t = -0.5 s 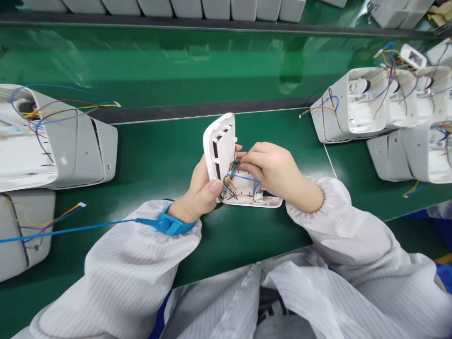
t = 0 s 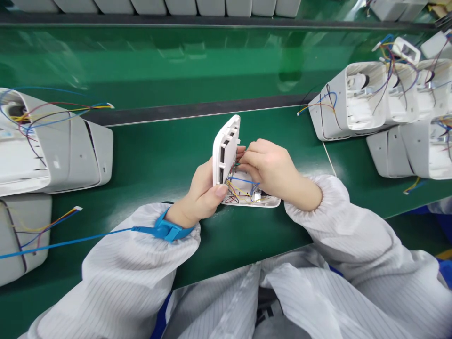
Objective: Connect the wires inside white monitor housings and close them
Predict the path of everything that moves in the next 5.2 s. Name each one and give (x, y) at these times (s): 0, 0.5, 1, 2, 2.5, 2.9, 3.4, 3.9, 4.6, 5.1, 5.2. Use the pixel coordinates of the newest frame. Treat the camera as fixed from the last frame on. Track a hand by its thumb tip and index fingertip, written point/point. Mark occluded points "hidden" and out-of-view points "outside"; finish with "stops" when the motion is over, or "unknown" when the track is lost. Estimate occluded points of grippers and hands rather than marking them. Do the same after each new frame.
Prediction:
white monitor front panel with screen: (221, 152) (225, 153) (219, 149) (226, 153) (248, 169) (256, 185) (257, 179) (246, 182) (245, 183) (239, 170) (238, 170)
white monitor back housing with wires: (251, 191) (251, 191) (244, 190) (251, 188) (251, 188) (253, 176) (257, 158) (240, 158) (239, 162) (229, 145) (228, 145)
right hand: (239, 161)/(243, 169) (239, 159)/(244, 165) (223, 214)/(228, 201) (247, 176)/(246, 182) (256, 170)/(251, 172) (261, 148)/(253, 153) (247, 137)/(247, 128) (247, 146)/(244, 136) (248, 143)/(248, 149) (244, 141)/(241, 135) (245, 142)/(242, 133)

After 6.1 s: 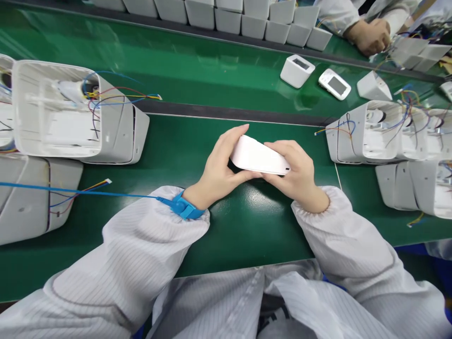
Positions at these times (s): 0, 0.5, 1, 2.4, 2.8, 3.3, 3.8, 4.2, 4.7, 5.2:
white monitor front panel with screen: (258, 170) (256, 170) (257, 169) (107, 16) stops
white monitor back housing with wires: (257, 156) (255, 155) (256, 153) (116, 47) stops
white monitor front panel with screen: (334, 85) (334, 85) (334, 85) (292, 74) (293, 55) (213, 131) (222, 135) (229, 140) (235, 135) (229, 134)
white monitor back housing with wires: (374, 87) (374, 87) (374, 87) (374, 87) (374, 87) (374, 87) (374, 87) (374, 87) (313, 66) (294, 70)
left hand: (263, 177)/(249, 126) (266, 177)/(248, 136) (263, 175)/(246, 125) (261, 175)/(260, 171) (259, 172)/(260, 169) (193, 118)/(232, 118) (228, 129)/(239, 136) (239, 139)/(245, 137) (239, 134)/(245, 133) (235, 134)/(239, 127)
right hand: (258, 171)/(261, 146) (260, 170)/(258, 147) (260, 168)/(262, 143) (265, 93)/(269, 95) (289, 83)/(292, 73) (238, 143)/(241, 119) (235, 154)/(230, 138) (264, 111)/(266, 104) (283, 86)/(294, 71) (279, 89)/(281, 84)

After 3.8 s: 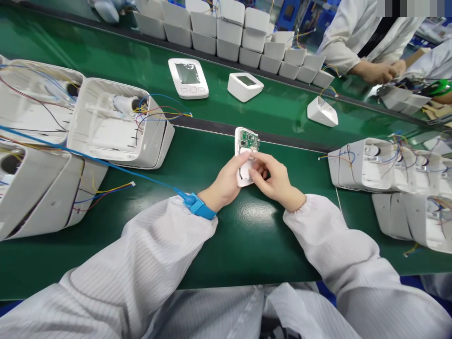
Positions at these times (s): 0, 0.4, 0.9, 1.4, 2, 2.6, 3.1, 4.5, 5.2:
white monitor front panel with screen: (247, 155) (251, 159) (260, 157) (255, 156) (255, 156) (261, 174) (264, 177) (274, 183) (273, 183)
white monitor back housing with wires: (322, 112) (322, 112) (323, 104) (308, 106) (281, 196) (286, 204) stops
left hand: (251, 150)/(257, 155) (258, 159)/(260, 157) (260, 155)/(261, 153) (257, 155)/(257, 147) (255, 167)/(254, 146) (266, 182)/(274, 170) (267, 187)/(278, 177) (278, 201)/(278, 196) (276, 200)/(278, 197)
right hand: (252, 171)/(249, 157) (279, 136)/(280, 130) (293, 115)/(303, 104) (290, 118)/(292, 114) (288, 176)/(281, 175) (299, 182)/(291, 183) (284, 175)/(283, 169) (280, 182)/(281, 189) (283, 178)/(289, 170)

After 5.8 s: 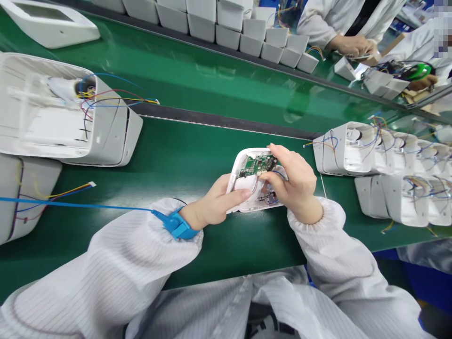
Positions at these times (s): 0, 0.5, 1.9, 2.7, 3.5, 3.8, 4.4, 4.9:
white monitor front panel with screen: (249, 174) (263, 163) (242, 163) (238, 164) (251, 169) (242, 164) (245, 166) (254, 172)
left hand: (255, 192)/(265, 188) (246, 173)/(250, 156) (250, 205)/(258, 162) (240, 196)/(250, 162) (254, 201)/(258, 154) (245, 192)/(253, 163) (249, 198)/(255, 163) (260, 207)/(261, 154)
right hand: (260, 173)/(265, 145) (266, 174)/(263, 180) (250, 173)/(252, 178) (252, 173)/(251, 177) (252, 172)/(256, 180) (249, 188)/(259, 189) (262, 204)/(261, 208) (259, 182)/(254, 188)

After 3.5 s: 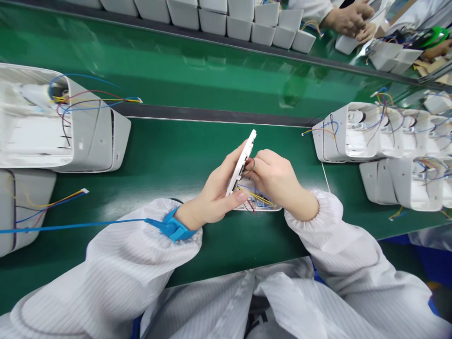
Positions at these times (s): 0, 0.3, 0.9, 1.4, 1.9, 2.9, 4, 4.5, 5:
white monitor front panel with screen: (242, 164) (234, 159) (234, 163) hidden (267, 193) (256, 191) (240, 194) (231, 187) (246, 169)
white monitor back housing with wires: (255, 198) (255, 198) (255, 198) (255, 198) hidden hidden (251, 167) (247, 162) (246, 152)
left hand: (246, 198)/(249, 146) (236, 188)/(245, 157) (241, 194)/(248, 156) (253, 203)/(251, 147) (254, 211)/(272, 169) (257, 208)/(260, 165) (247, 177)/(247, 163) (243, 169)/(246, 159) (236, 159)/(239, 152)
right hand: (246, 166)/(252, 174) (242, 183)/(254, 183) (256, 200)/(256, 203) (255, 176)/(250, 182) (258, 177)/(254, 177) (254, 153)/(252, 143) (258, 157)/(255, 156) (264, 151)/(257, 141) (254, 154)/(252, 144)

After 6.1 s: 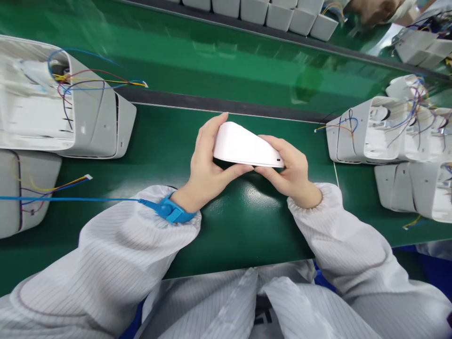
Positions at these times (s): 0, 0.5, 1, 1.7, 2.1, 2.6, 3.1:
white monitor front panel with screen: (247, 165) (242, 168) (243, 148) (262, 128) (259, 65) stops
white monitor back housing with wires: (246, 147) (244, 150) (254, 120) (250, 136) (263, 89) stops
left hand: (253, 167)/(229, 115) (258, 170)/(229, 133) (251, 162)/(230, 114) (253, 172)/(253, 142) (254, 176)/(256, 154) (254, 177)/(255, 164) (255, 178)/(255, 166)
right hand: (256, 167)/(257, 139) (253, 168)/(251, 144) (272, 147)/(271, 124) (294, 117)/(282, 135) (273, 133)/(275, 114) (259, 148)/(254, 148) (259, 148)/(254, 149)

